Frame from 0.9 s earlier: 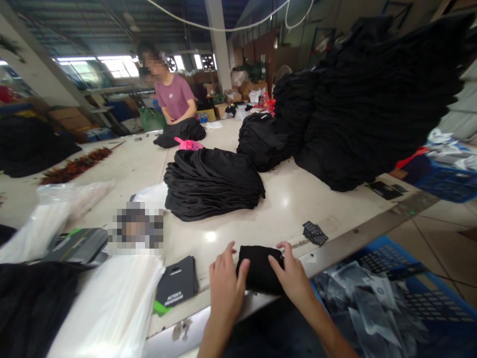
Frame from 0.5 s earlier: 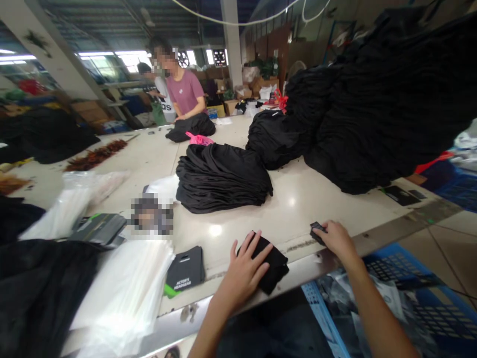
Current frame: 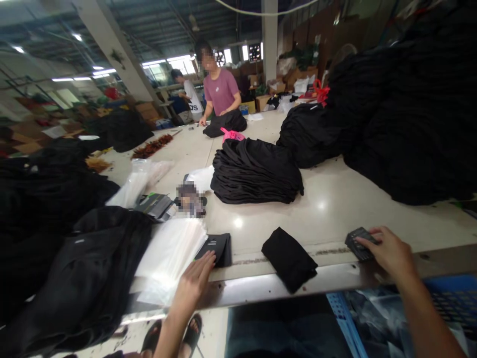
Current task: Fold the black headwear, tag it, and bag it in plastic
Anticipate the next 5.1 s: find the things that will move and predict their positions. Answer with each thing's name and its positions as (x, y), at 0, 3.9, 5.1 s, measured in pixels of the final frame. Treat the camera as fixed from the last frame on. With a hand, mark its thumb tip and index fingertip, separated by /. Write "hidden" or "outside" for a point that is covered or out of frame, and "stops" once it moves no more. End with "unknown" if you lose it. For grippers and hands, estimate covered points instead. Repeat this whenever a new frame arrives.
black fabric headwear: (289, 260) (307, 252) hidden
left hand: (209, 268)/(218, 257) (294, 283)/(308, 265) (253, 172)/(258, 166)
right hand: (357, 237)/(368, 236) (313, 261)/(299, 256) (356, 224)/(357, 215)

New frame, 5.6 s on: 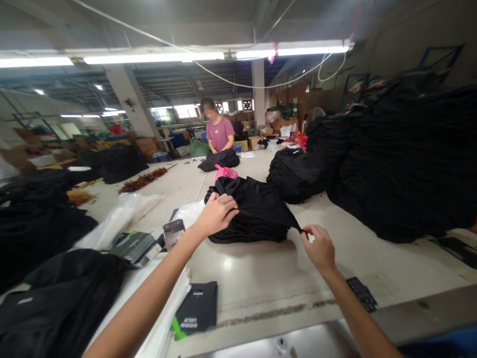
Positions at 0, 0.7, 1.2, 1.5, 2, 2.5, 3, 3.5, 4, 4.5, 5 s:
black fabric headwear: (259, 203) (274, 293) (288, 335) (290, 304) (294, 316) (288, 315) (288, 315) (279, 300) (281, 309) (281, 324) (298, 337)
black and green label card: (196, 308) (196, 308) (196, 308) (196, 308) (196, 308) (196, 308) (200, 308) (289, 329) (288, 335) (278, 343) (297, 352)
small black tag: hidden hidden hidden hidden hidden (360, 294) (362, 294) (290, 320) (286, 329) (286, 353) outside
frosted plastic bag: hidden hidden hidden hidden hidden hidden hidden hidden (143, 322) (227, 318) (248, 314)
left hand: (239, 213)/(236, 214) (237, 288)/(242, 282) outside/(273, 355) (269, 332)/(280, 299) (286, 308)/(272, 285) (257, 322)/(264, 288) (181, 340)/(193, 326) (267, 336)/(286, 324) (152, 319)/(154, 317) (229, 347)/(236, 357) (257, 329)/(271, 309)
right hand: (305, 234)/(304, 234) (300, 250)/(296, 244) outside (299, 337)/(305, 306) (309, 311)/(314, 297) (358, 287)/(369, 294) (368, 288)/(372, 290) (293, 314)/(297, 318) (288, 322)/(293, 317) (288, 342)/(283, 328) (308, 349)/(299, 332)

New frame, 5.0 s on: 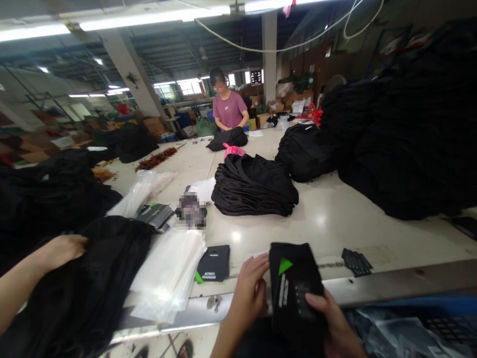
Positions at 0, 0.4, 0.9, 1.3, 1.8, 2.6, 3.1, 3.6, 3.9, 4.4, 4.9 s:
black fabric headwear: (297, 283) (297, 300) (305, 275) (310, 260) (330, 267) (335, 279) (311, 275) (305, 266) (302, 272) (285, 259) (262, 277)
black and green label card: (295, 293) (294, 294) (300, 277) (303, 266) (328, 270) (331, 281) (308, 278) (299, 268) (299, 273) hidden hidden
small black tag: (304, 301) (297, 290) (305, 275) (310, 264) (334, 269) (336, 274) (309, 268) (310, 264) (310, 266) hidden hidden
frosted plastic bag: (255, 266) (276, 251) (309, 234) (309, 234) (355, 251) (322, 236) (295, 238) (299, 237) (291, 237) (268, 262) (258, 283)
left hand: (262, 277)/(275, 263) (263, 291)/(287, 277) (290, 312)/(303, 293) (271, 247)/(280, 239) (314, 235)/(318, 232) (311, 275)/(321, 263) (288, 299)/(298, 281) (277, 262)/(282, 244) (272, 267)/(279, 255) (277, 280)/(278, 276) (242, 269)/(234, 288)
right hand: (304, 291)/(297, 281) (297, 280)/(293, 277) unknown

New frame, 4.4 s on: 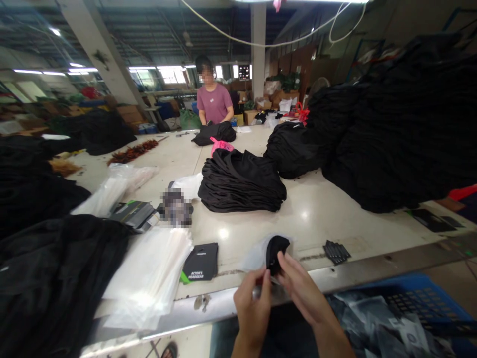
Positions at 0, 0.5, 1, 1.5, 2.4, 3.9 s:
black fabric headwear: (276, 255) (253, 274) (249, 278) hidden hidden hidden
black fabric headwear: hidden hidden hidden (246, 168) (267, 264) (275, 263)
frosted plastic bag: (261, 259) (251, 281) (276, 291) hidden hidden hidden
left hand: (268, 276)/(269, 271) (233, 268)/(224, 287) (281, 283)/(284, 289) (240, 183)/(244, 175) (230, 277)/(232, 274) (256, 257)/(256, 249)
right hand: (279, 254)/(269, 250) (281, 262)/(276, 260) (303, 296)/(300, 301) unknown

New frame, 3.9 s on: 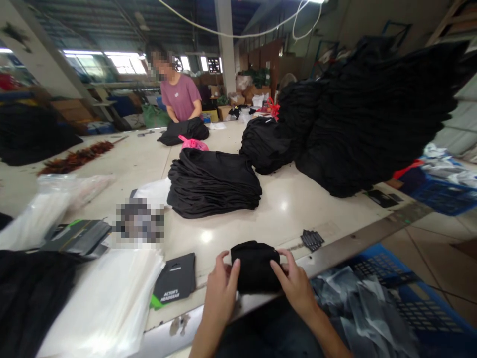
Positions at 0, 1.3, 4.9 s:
black fabric headwear: (256, 266) (256, 266) (254, 282)
black and green label card: (175, 279) (226, 268) hidden
left hand: (236, 265)/(235, 254) (217, 291)/(226, 285) (233, 305)/(237, 269)
right hand: (276, 265)/(275, 256) (293, 245)/(296, 240) unknown

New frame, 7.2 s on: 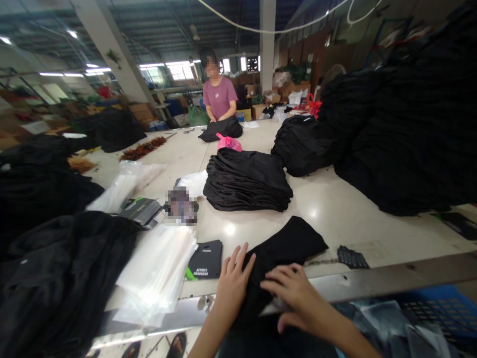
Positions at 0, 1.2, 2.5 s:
black fabric headwear: (277, 260) (285, 260) (285, 270)
black and green label card: (205, 260) (205, 260) (287, 263)
left hand: (238, 275)/(257, 256) (297, 272)/(297, 252) (275, 278)/(288, 272)
right hand: (274, 309)/(263, 281) (308, 250)/(305, 255) (341, 249)/(345, 252)

